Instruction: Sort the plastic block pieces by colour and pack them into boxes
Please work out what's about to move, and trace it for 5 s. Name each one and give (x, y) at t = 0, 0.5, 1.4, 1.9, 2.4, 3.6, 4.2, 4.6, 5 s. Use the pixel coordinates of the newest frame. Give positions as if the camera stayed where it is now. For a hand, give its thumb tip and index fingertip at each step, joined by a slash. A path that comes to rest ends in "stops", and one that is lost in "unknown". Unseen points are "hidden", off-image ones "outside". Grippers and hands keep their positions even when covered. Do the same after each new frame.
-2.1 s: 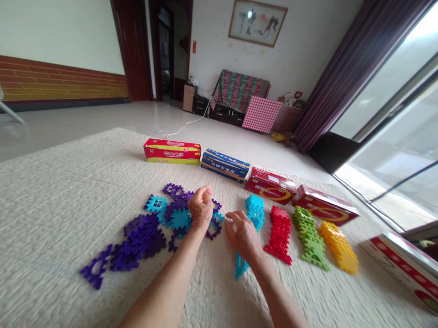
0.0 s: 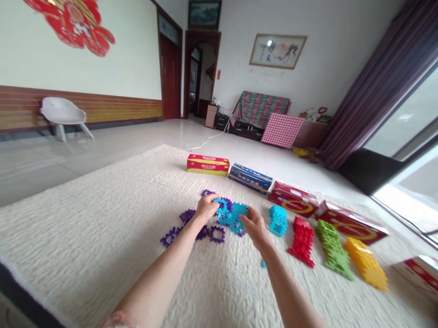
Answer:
light blue triangle piece: (264, 264) hidden hidden (267, 242) (243, 212) stops
light blue solid square piece: (237, 215) (251, 241) (239, 213) (255, 224) hidden (279, 219) (279, 219) hidden hidden
light blue window square piece: (221, 208) (246, 225) hidden hidden hidden (243, 223) (256, 228) (275, 231) (280, 230)
left hand: (216, 205)/(221, 197) (242, 227)/(246, 220) (231, 212)/(235, 204) (255, 223)/(258, 221) (252, 220)/(256, 219) (232, 198)/(237, 196) (233, 201)/(238, 198) (232, 200)/(238, 197) (218, 194)/(222, 192)
right hand: (239, 214)/(238, 207) (262, 239)/(263, 229) (240, 217)/(241, 209) (277, 251)/(269, 238) (274, 256)/(263, 234) (245, 233)/(245, 230) (256, 234)/(257, 222) (274, 237)/(276, 223) (265, 239)/(260, 230)

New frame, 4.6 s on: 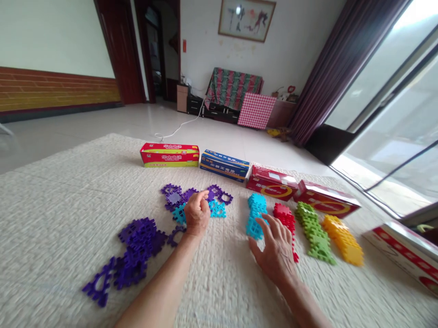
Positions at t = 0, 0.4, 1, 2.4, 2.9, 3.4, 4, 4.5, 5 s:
light blue window square piece: (180, 215) (180, 215) (196, 225) (221, 237) stops
light blue cut-out square piece: hidden hidden hidden (238, 256) (243, 259) (249, 258) (256, 236) (257, 240) hidden
light blue round-hole piece: hidden hidden hidden (198, 206) (212, 216) (229, 227) (228, 225) (243, 226) (252, 243)
left hand: (201, 198)/(209, 193) (181, 194)/(188, 190) (193, 222)/(197, 204) (190, 190)/(193, 186) (205, 213)/(203, 212) (229, 231)/(230, 226) (218, 220)/(225, 215) (238, 227)/(241, 228) (249, 237)/(253, 241)
right hand: (254, 235)/(255, 219) (243, 242)/(238, 231) (248, 242)/(241, 238) (244, 260)/(234, 254) (243, 267)/(235, 248) (249, 261)/(245, 242) (258, 245)/(253, 226) (253, 248)/(251, 230) (252, 253)/(249, 233)

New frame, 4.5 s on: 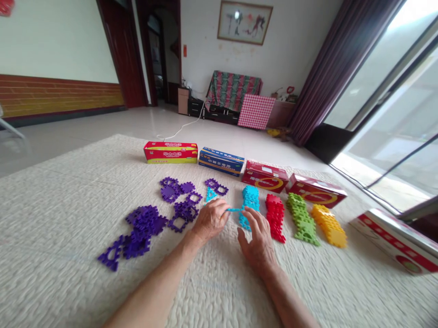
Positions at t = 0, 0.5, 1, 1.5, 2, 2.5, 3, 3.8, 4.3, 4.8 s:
light blue triangle piece: (211, 196) (211, 196) (210, 199) (210, 202) (209, 203) (214, 207) (232, 216) (244, 233) stops
light blue window square piece: (215, 220) (215, 220) (215, 220) (214, 223) (233, 227) (246, 225) (249, 222) stops
light blue round-hole piece: (235, 210) (242, 224) (246, 223) (249, 222) hidden hidden hidden hidden hidden hidden
light blue triangle piece: (210, 191) (210, 191) (210, 191) (210, 191) (210, 191) (210, 191) (210, 191) (210, 191) (215, 197) (232, 222)
left hand: (230, 211)/(233, 213) (240, 219)/(244, 223) (213, 217)/(217, 204) (210, 211)/(213, 194) (209, 211)/(212, 196) (216, 217)/(218, 200) (229, 214)/(232, 211) (231, 212)/(234, 210) (214, 200)/(217, 203) (222, 219)/(233, 214)
right hand: (243, 229)/(241, 213) (242, 233)/(239, 216) (246, 229)/(247, 212) (216, 235)/(216, 220) (231, 233)/(234, 213) (241, 231)/(250, 215) (248, 236)/(252, 220) (255, 237)/(254, 226) (258, 238)/(255, 227) (254, 237)/(251, 228)

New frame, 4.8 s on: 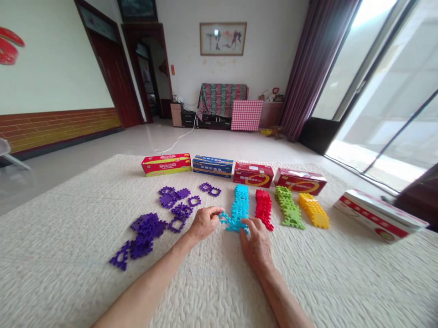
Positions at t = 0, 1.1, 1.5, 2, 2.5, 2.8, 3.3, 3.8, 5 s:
light blue triangle piece: (224, 219) (244, 232) (243, 232) (243, 232) (243, 232) (243, 232) (243, 232) (243, 232) hidden
purple solid square piece: (183, 193) (183, 193) (183, 193) (183, 193) (174, 204) stops
purple triangle piece: (120, 257) (120, 257) (120, 257) (120, 257) (120, 257) (123, 258) (179, 246) stops
bunch of purple block pieces: (146, 233) (146, 233) (147, 232) (150, 227) (170, 219) (171, 226) (184, 222) (194, 226) (194, 226)
left hand: (215, 216)/(224, 211) (192, 203)/(198, 199) (137, 211)/(144, 208) (155, 192)/(158, 189) (175, 184)/(181, 183) (158, 185)/(166, 188) (195, 193)/(197, 188) (194, 201)/(195, 198) (180, 184)/(184, 183)
right hand: (243, 229)/(241, 221) (238, 231)/(235, 223) (159, 267)/(151, 245) (157, 249)/(152, 237) (157, 255)/(143, 247) (116, 266)/(117, 251) (182, 214)/(177, 209) (214, 194)/(212, 193) (205, 188)/(201, 183)

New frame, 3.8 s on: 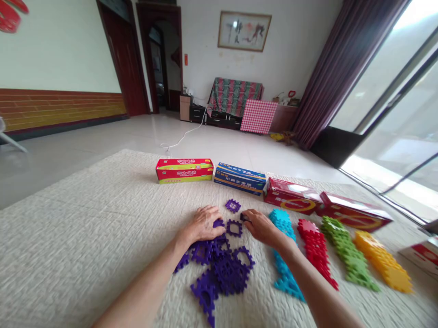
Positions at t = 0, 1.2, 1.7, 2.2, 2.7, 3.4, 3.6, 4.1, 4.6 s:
purple cut-out square piece: (233, 206) (231, 205) (229, 208) (250, 213) hidden hidden hidden (250, 217) (250, 217)
purple square frame piece: (234, 228) (234, 228) (234, 228) (234, 228) (231, 228) (229, 220) (228, 220) (250, 213) (248, 215)
left hand: (223, 229)/(222, 224) (202, 200)/(205, 199) stops
right hand: (247, 221)/(242, 217) (232, 210)/(227, 200) (232, 215)/(231, 211) (254, 216)/(246, 204) (241, 233)/(234, 222) (233, 219)/(227, 211) (232, 227)/(226, 213) (253, 217)/(250, 205) (232, 233)/(222, 222)

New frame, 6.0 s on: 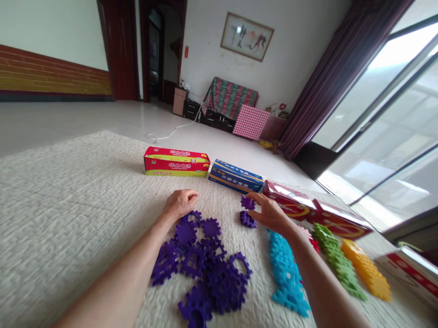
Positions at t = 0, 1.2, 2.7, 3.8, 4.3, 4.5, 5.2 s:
purple solid square piece: (248, 202) (244, 215) hidden hidden hidden hidden hidden
purple solid square piece: (211, 228) (211, 228) (247, 214) stops
right hand: (250, 212)/(243, 198) (241, 224)/(232, 204) (249, 221)/(244, 206) (255, 209)/(253, 207) (237, 226)/(231, 223) (223, 248)/(209, 240) (191, 232)/(190, 225)

